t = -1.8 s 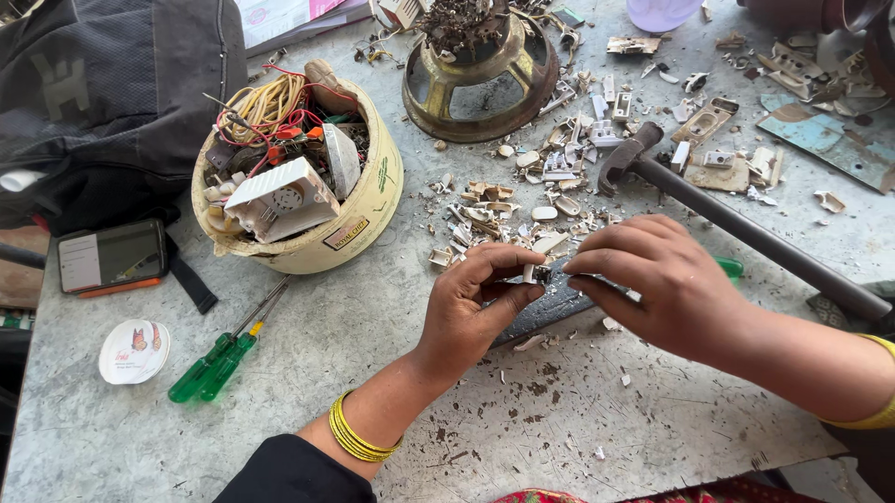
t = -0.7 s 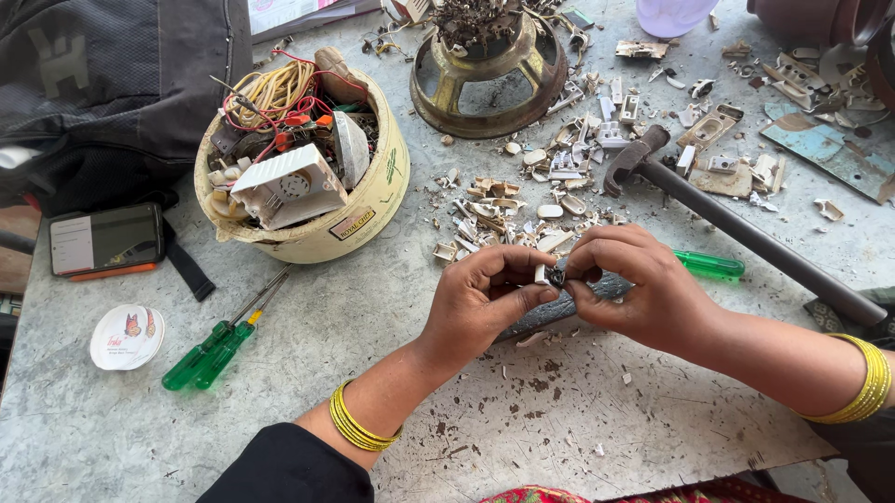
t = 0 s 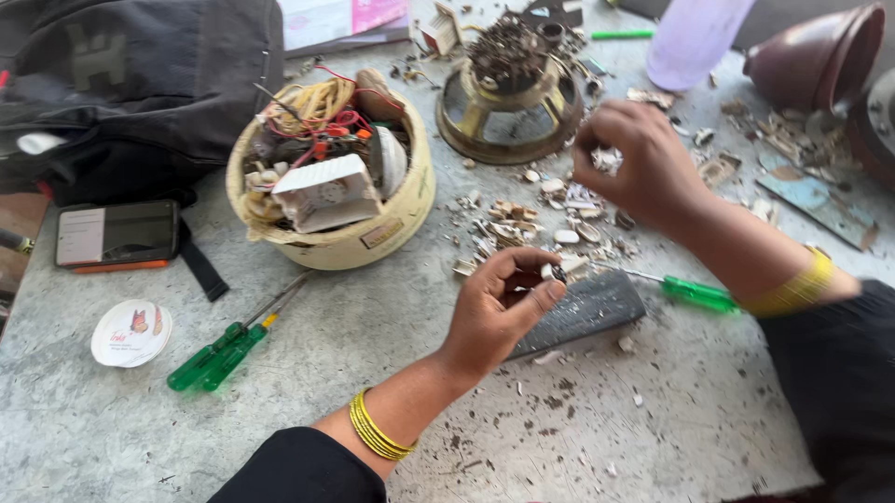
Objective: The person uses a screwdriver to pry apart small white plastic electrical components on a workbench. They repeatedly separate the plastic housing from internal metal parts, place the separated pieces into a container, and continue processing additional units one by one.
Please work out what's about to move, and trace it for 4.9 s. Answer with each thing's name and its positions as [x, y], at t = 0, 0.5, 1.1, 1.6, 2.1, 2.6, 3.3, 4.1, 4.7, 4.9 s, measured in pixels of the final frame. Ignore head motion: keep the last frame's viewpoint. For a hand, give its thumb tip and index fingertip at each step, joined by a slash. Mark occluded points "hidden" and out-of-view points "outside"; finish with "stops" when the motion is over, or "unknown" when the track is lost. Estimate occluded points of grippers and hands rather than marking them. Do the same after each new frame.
small black and white switch component: [552, 272] [551, 267] [552, 267] [527, 251] [544, 265] [556, 269] [579, 268] [571, 281] [569, 276] [575, 274]
left hand: [559, 291]/[557, 271] [555, 286]/[553, 263] [558, 283]/[557, 262] [527, 262]/[531, 241] [539, 277]/[537, 249] [549, 282]/[553, 257] [538, 281]/[553, 259] [563, 295]/[563, 274] [560, 288]/[556, 272] [567, 297]/[562, 264]
right hand: [584, 159]/[591, 157] [557, 69]/[558, 62] [545, 78]/[550, 67] [534, 115]/[534, 107] [551, 297]/[529, 258] [571, 294]/[561, 265] [603, 270]/[582, 246] [595, 280]/[577, 263] [592, 289]/[578, 269] [595, 290]/[586, 270]

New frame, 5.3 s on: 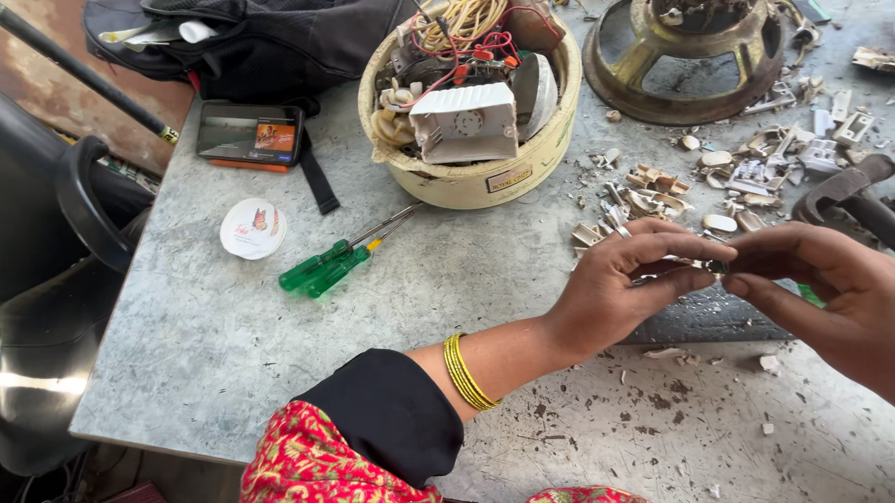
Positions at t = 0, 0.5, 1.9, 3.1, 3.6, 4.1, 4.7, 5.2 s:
small black and white switch component: [716, 267] [716, 271] [724, 286] [710, 276] [696, 278] [703, 280] [694, 266] [667, 252]
left hand: [706, 287]/[718, 267] [693, 285]/[709, 262] [701, 301]/[698, 288] [694, 295]/[699, 260] [695, 300]/[702, 260] [701, 302]/[692, 272] [688, 269]/[689, 249] [686, 258]/[691, 246]
right hand: [735, 287]/[727, 262] [735, 294]/[739, 262] [720, 305]/[741, 281] [731, 290]/[741, 262] [723, 296]/[724, 270] [721, 301]/[710, 264] [738, 266]/[716, 242] [765, 43]/[774, 13]

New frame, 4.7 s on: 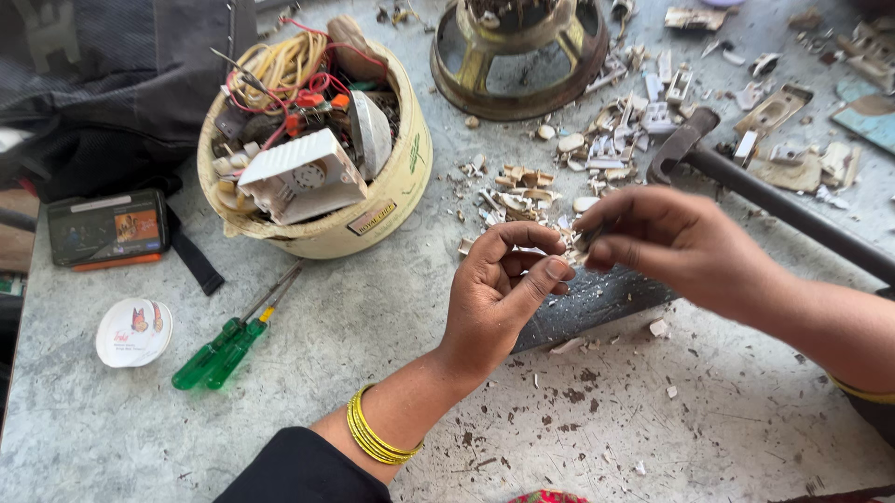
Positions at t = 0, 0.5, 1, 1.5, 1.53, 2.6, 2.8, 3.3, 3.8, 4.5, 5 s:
small black and white switch component: [562, 263] [535, 255] [530, 252] [532, 253] [533, 253] [528, 251] [520, 251] [588, 288] [576, 270] [580, 266] [607, 289]
long green-handled screwdriver: [629, 242] [629, 242] [629, 242] [629, 242] [629, 242] [629, 242] [629, 242] [629, 242] [660, 227] [657, 278] [639, 285]
left hand: [557, 268]/[555, 246] [550, 258]/[556, 242] [548, 258]/[556, 243] [551, 258]/[558, 243] [551, 258]/[559, 243] [544, 256]/[551, 239] [533, 254]/[538, 222] [574, 288]/[589, 264] [561, 271]/[578, 249] [565, 281]/[566, 257] [587, 304]/[565, 256]
right hand: [607, 247]/[584, 226] [581, 18]/outside outside outside outside outside [529, 25]/outside [625, 302]/[620, 246] [657, 232]/[635, 188] [666, 282]/[643, 272] [613, 322]/[637, 280]

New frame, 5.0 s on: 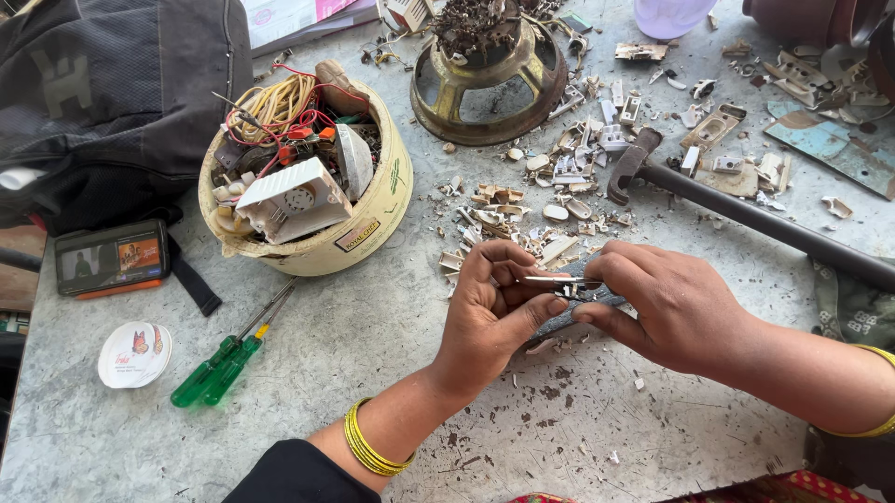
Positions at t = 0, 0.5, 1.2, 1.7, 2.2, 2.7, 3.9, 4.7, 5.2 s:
small black and white switch component: [571, 289] [572, 295] [569, 296] [565, 297] [562, 284] [565, 247] [562, 265] [571, 297] [572, 307]
long green-handled screwdriver: [594, 282] [596, 286] [614, 288] [609, 288] [601, 279] [610, 255] [595, 263] [608, 297] [606, 301]
left hand: [551, 303]/[530, 261] [560, 309]/[555, 274] [558, 312]/[567, 284] [557, 311]/[568, 285] [556, 300]/[565, 273] [542, 275]/[559, 262] [549, 281]/[555, 256] [557, 312]/[578, 288] [560, 313]/[577, 290]
right hand: [579, 321]/[598, 281] [583, 311]/[629, 297] [583, 310]/[631, 298] [581, 312]/[629, 298] [573, 299]/[624, 291] [618, 262]/[603, 267] [586, 277]/[593, 264] [585, 307]/[585, 327] [583, 319]/[596, 302]

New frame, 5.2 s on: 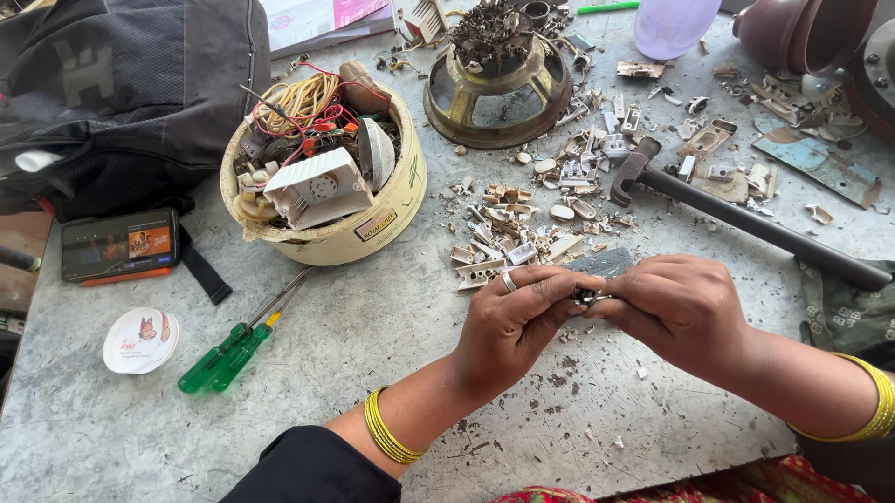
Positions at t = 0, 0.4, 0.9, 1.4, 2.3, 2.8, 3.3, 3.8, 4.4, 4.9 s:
small black and white switch component: [585, 298] [576, 291] [588, 302] [591, 313] [575, 289] [470, 325] [298, 331] [323, 351] [543, 320] [528, 325]
long green-handled screwdriver: [615, 295] [632, 297] [664, 278] [668, 270] [650, 248] [659, 256] [670, 265] stops
green screwdriver with yellow collar: [260, 333] [260, 333] [260, 333] [260, 333] [260, 333] [260, 333] [282, 337] [328, 345] [608, 307] [604, 316]
left hand: [575, 301]/[592, 279] [566, 298]/[587, 272] [576, 318]/[601, 283] [581, 326]/[604, 295] [575, 305]/[585, 284] [483, 337]/[473, 318] [308, 338]/[294, 324] [337, 351]/[336, 336] [545, 335]/[558, 307] [512, 331]/[523, 306]
right hand: [594, 312]/[606, 296] [584, 312]/[600, 297] [596, 327]/[638, 302] [598, 336]/[637, 305] [644, 263]/[660, 253] [635, 254]/[632, 226] [622, 266]/[624, 242] [601, 320]/[589, 286] [594, 338]/[567, 261] [625, 342]/[566, 296]

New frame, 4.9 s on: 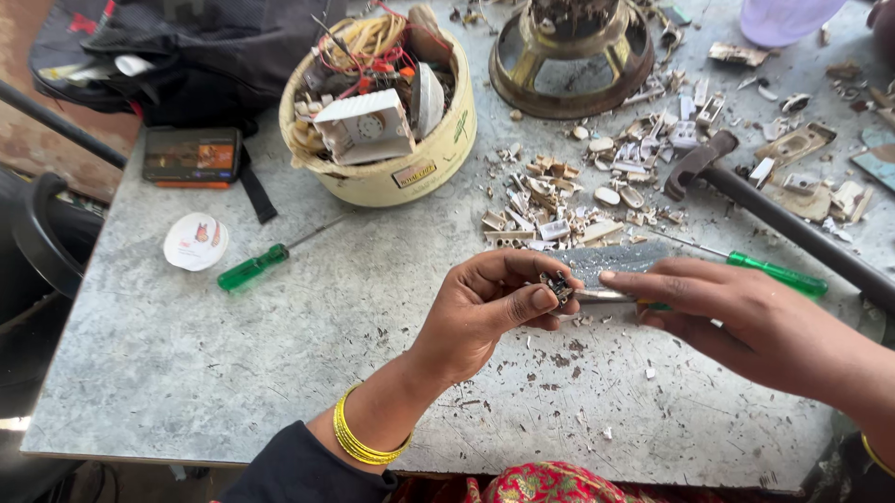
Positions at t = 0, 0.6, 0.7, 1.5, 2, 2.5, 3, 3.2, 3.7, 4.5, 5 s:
small black and white switch component: [558, 289] [587, 326] [583, 324] [581, 331] [567, 300] [593, 311] [610, 305] [618, 294] [616, 289] [577, 275] [565, 267]
green screwdriver with yellow collar: [643, 300] [648, 330] [648, 328] [667, 326] [650, 298] [644, 308] [633, 314] [637, 297] [650, 298] [617, 299] [618, 285]
left hand: [540, 292]/[557, 270] [573, 330]/[602, 316] [570, 330]/[596, 315] [571, 332]/[593, 319] [556, 301]/[564, 289] [574, 324]/[588, 290] [588, 321]/[604, 294] [591, 308]/[608, 287] [596, 312]/[610, 288] [571, 287]/[586, 259] [570, 281]/[580, 256]
right hand: [660, 331]/[606, 273] [657, 350]/[618, 320] [657, 348]/[628, 323] [652, 347]/[629, 329] [654, 316]/[640, 295] [613, 343]/[619, 318] [610, 330]/[599, 290] [620, 315]/[609, 277] [628, 311]/[625, 299] [602, 321]/[599, 280] [606, 296]/[611, 267]

